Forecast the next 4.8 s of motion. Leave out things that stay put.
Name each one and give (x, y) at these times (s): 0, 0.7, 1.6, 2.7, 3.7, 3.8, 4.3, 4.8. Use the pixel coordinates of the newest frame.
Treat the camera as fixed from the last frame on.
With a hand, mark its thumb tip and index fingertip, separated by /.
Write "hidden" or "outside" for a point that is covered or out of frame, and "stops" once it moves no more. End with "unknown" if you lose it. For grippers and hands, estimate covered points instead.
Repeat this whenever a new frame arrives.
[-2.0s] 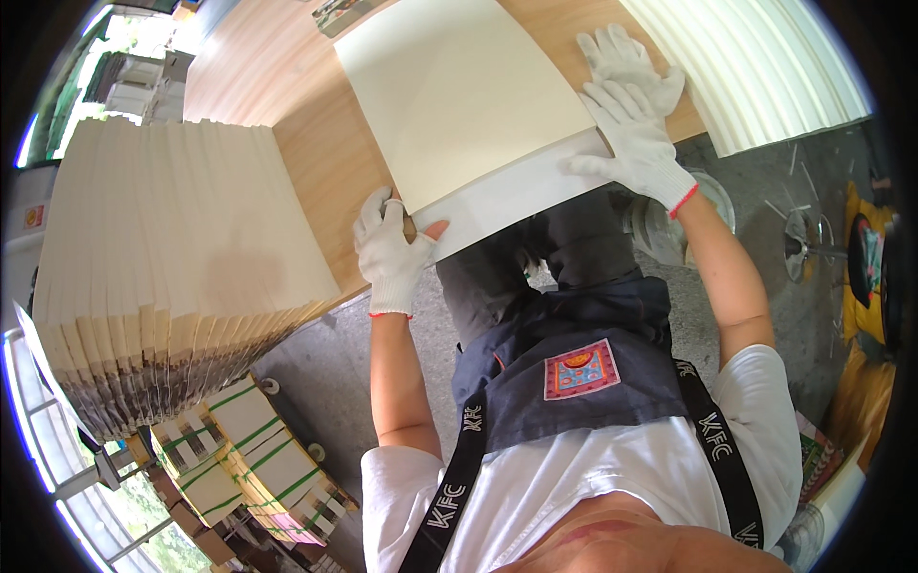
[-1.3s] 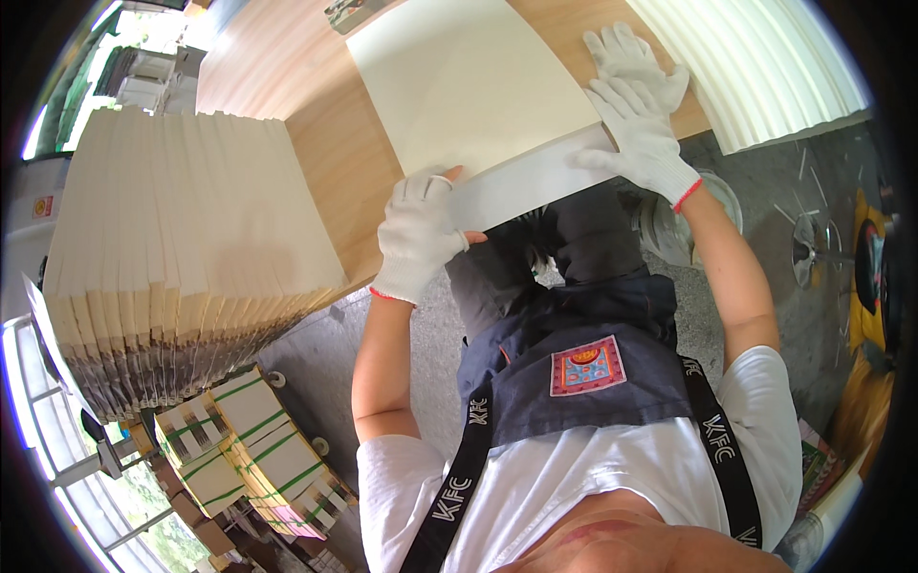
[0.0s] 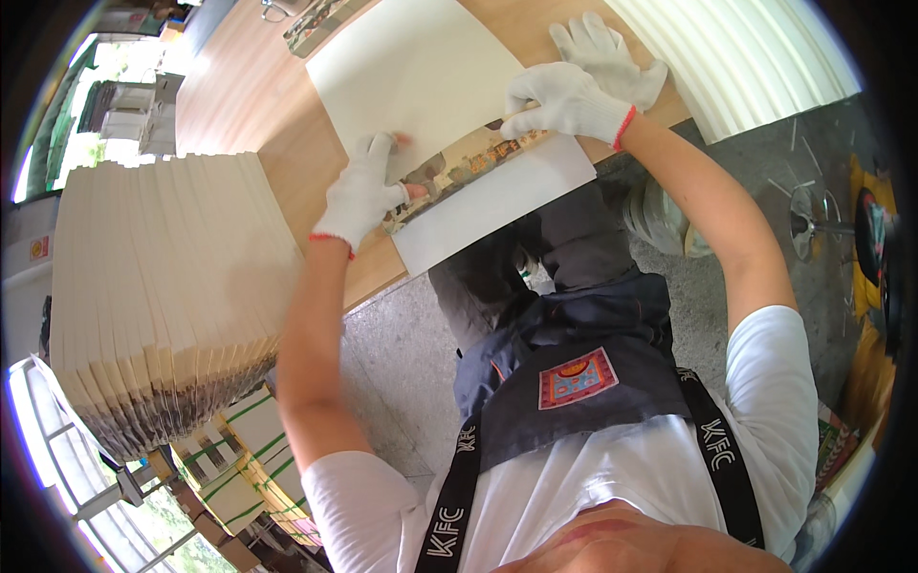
cream paper bundle with printed flap: (423, 100) (429, 82) (451, 85) (420, 86) (404, 85) (404, 76) (228, 112) hidden
white work glove with red cuff: (610, 62) (592, 77) (423, 235) (618, 81) stops
left hand: (418, 193)/(403, 145) (419, 185)/(479, 142) (490, 155)/(501, 115) (476, 192)/(475, 156) (369, 168)/(369, 165) (356, 167)/(359, 162) (175, 285)/(155, 247) (67, 451)/(62, 431)
right hand: (510, 131)/(526, 117) (606, 74)/(598, 59) (431, 210)/(419, 205) (551, 125)/(521, 111) (503, 22)/(516, 36) (484, 22)/(493, 46) (411, 7)/(387, 5) unknown

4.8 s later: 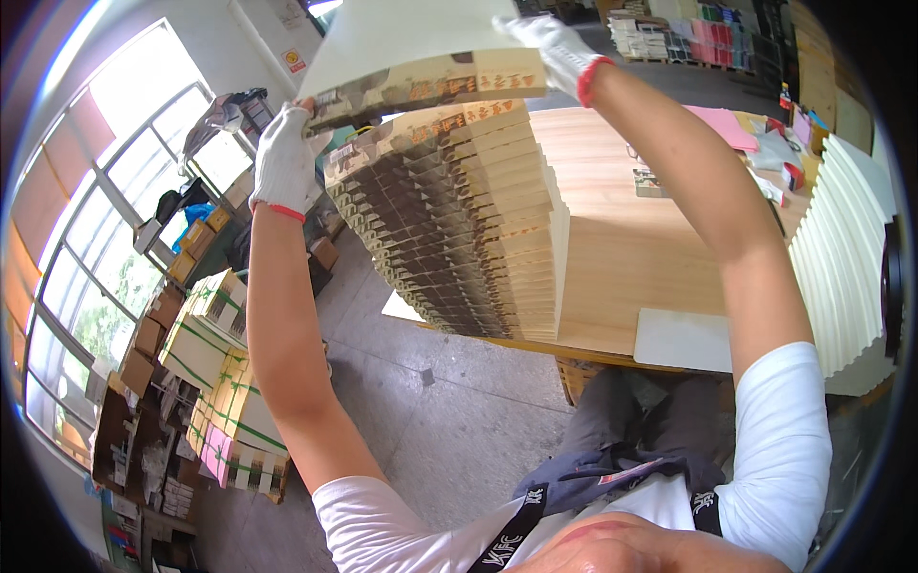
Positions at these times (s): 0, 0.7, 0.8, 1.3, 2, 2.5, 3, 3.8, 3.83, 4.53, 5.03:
cream paper bundle with printed flap: (423, 43) (463, 90) (449, 98) hidden hidden hidden hidden hidden hidden hidden hidden
cream paper bundle with printed flap: hidden hidden hidden hidden hidden hidden (830, 198) (717, 276) stops
left hand: (311, 109)/(325, 103) (347, 132)/(332, 121) (363, 124)/(333, 94) (833, 266)/(837, 228) (878, 248)/(885, 241) unknown
right hand: (507, 30)/(501, 32) (530, 61)/(535, 73) (548, 77)/(550, 91) (765, 331)/(771, 323) (778, 387)/(782, 379) (770, 410)/(769, 405) (816, 325)/(799, 310) (743, 304)/(748, 309) (743, 307)/(750, 309) (731, 366)/(757, 331) (733, 364)/(761, 329)

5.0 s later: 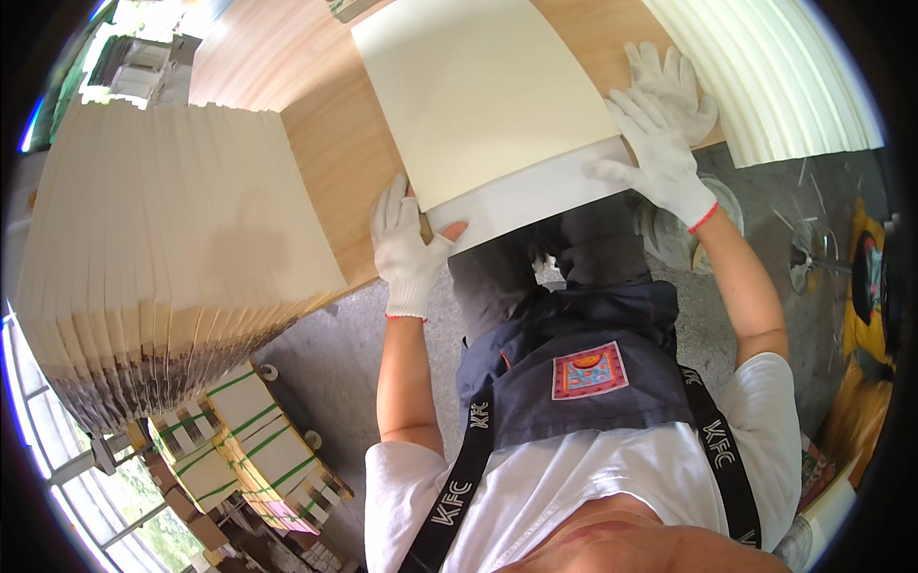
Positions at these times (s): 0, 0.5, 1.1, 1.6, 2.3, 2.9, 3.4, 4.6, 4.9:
cream paper bundle with printed flap: (480, 93) (485, 97) (481, 90) (480, 100) (490, 95) (494, 98) (487, 74) (495, 66) (480, 58)
white work glove with red cuff: (670, 86) (670, 86) (670, 86) (670, 86) (670, 86) (670, 86) (670, 86) (670, 86) (637, 126)
left hand: (459, 225)/(415, 187) (452, 227)/(412, 184) (410, 151)/(389, 143) (446, 222)/(416, 194) (446, 215)/(427, 179) (466, 231)/(463, 173) (448, 174)/(446, 168) (451, 161)/(535, 135) (455, 151)/(531, 122)
right hand: (596, 166)/(615, 97) (593, 168)/(612, 98) (594, 166)/(613, 97) (595, 166)/(617, 96) (594, 165)/(612, 98) (613, 128)/(602, 98) (571, 135)/(607, 121) (618, 75)/(615, 62) (657, 118)/(647, 100)

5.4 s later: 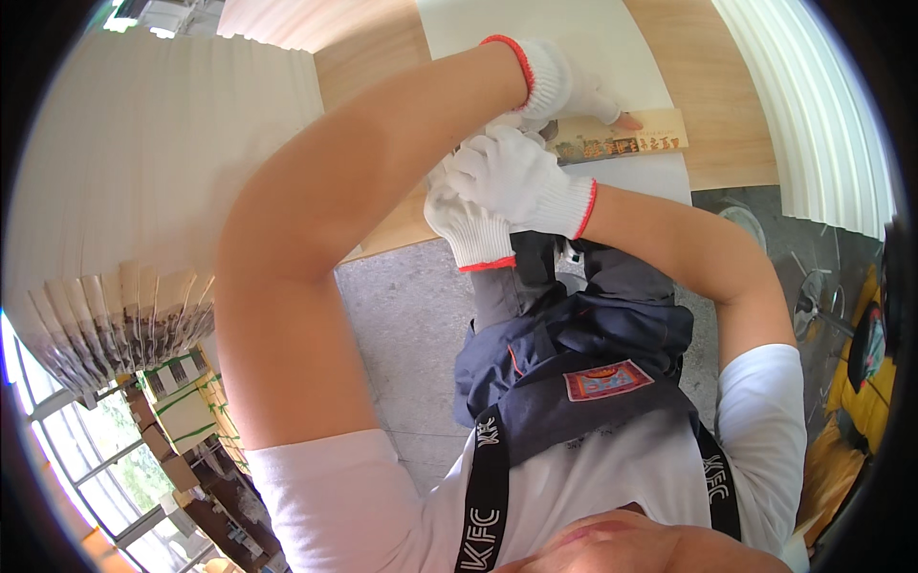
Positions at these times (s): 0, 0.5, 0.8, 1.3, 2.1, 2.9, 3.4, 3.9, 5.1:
cream paper bundle with printed flap: (574, 36) (548, 32) (545, 32) (564, 43) (544, 40) outside hidden (39, 193) hidden
white work glove with red cuff: (466, 218) (671, 171) (476, 216) (705, 134) (717, 94) stops
left hand: (635, 145)/(593, 99) (505, 134)/(610, 121) (559, 129)/(602, 99) (592, 140)/(600, 113) (458, 139)/(465, 128) (336, 83)/(337, 69) unknown
right hand: (476, 189)/(465, 172) (673, 151)/(666, 135) (465, 188)/(464, 172) (712, 119)/(709, 108) (673, 110)/(655, 90) (624, 8)/(588, 0) unknown

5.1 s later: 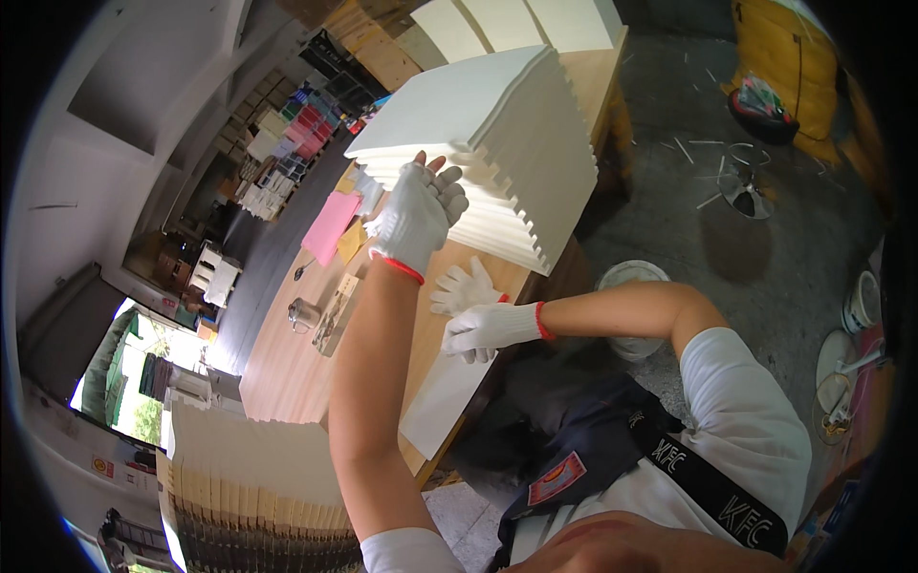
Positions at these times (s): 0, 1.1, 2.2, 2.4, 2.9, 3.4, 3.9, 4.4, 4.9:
cream paper bundle with printed flap: (452, 100) (451, 94) (442, 97) (437, 100) (385, 319) (422, 362) stops
left hand: (418, 157)/(444, 163) (425, 122)/(435, 147) (409, 128)/(422, 123) (378, 141)/(395, 133) (332, 385)/(343, 376) (394, 416)/(396, 411) (426, 445)/(401, 441) (441, 449)/(411, 445) (441, 447)/(408, 439)
right hand: (445, 351)/(456, 355) (513, 255)/(509, 261) (610, 59)/(599, 42) (583, 92)/(579, 114) (438, 252)/(436, 276) (444, 325)/(448, 308) (473, 339)/(458, 307) (487, 359)/(472, 320) (487, 358)/(472, 314)

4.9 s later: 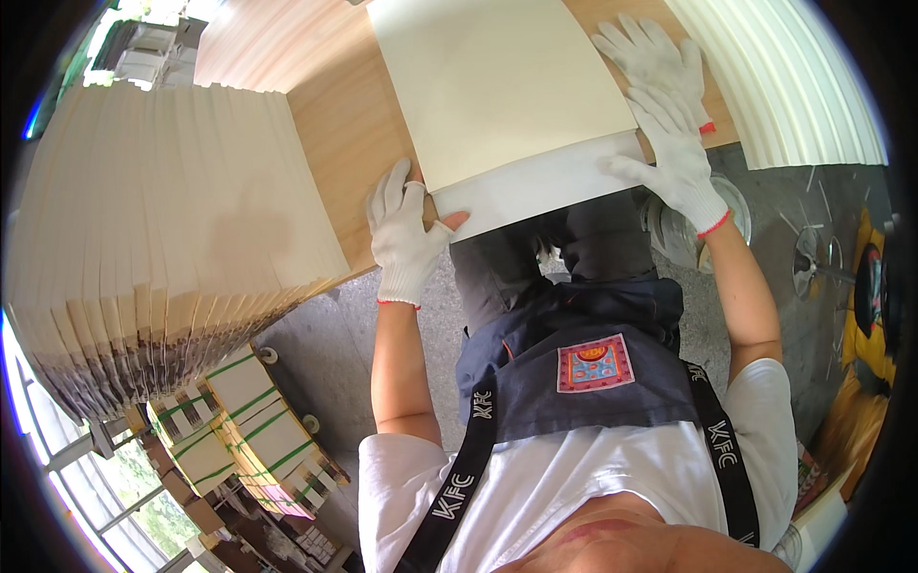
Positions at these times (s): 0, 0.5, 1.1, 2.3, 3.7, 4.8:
cream paper bundle with printed flap: (495, 83) (496, 80) (497, 84) (499, 77) (499, 48) (516, 59)
white work glove with red cuff: (657, 63) (657, 63) (657, 63) (657, 63) (657, 63) (429, 223)
left hand: (460, 215)/(419, 177) (454, 215)/(416, 177) (456, 215)/(416, 179) (478, 215)/(478, 167) (474, 158)/(535, 116) (564, 112)/(542, 91)
right hand: (612, 159)/(635, 94) (607, 163)/(629, 93) (610, 160)/(632, 95) (611, 147)/(619, 91) (566, 108)/(584, 100) (450, 200)/(439, 183)

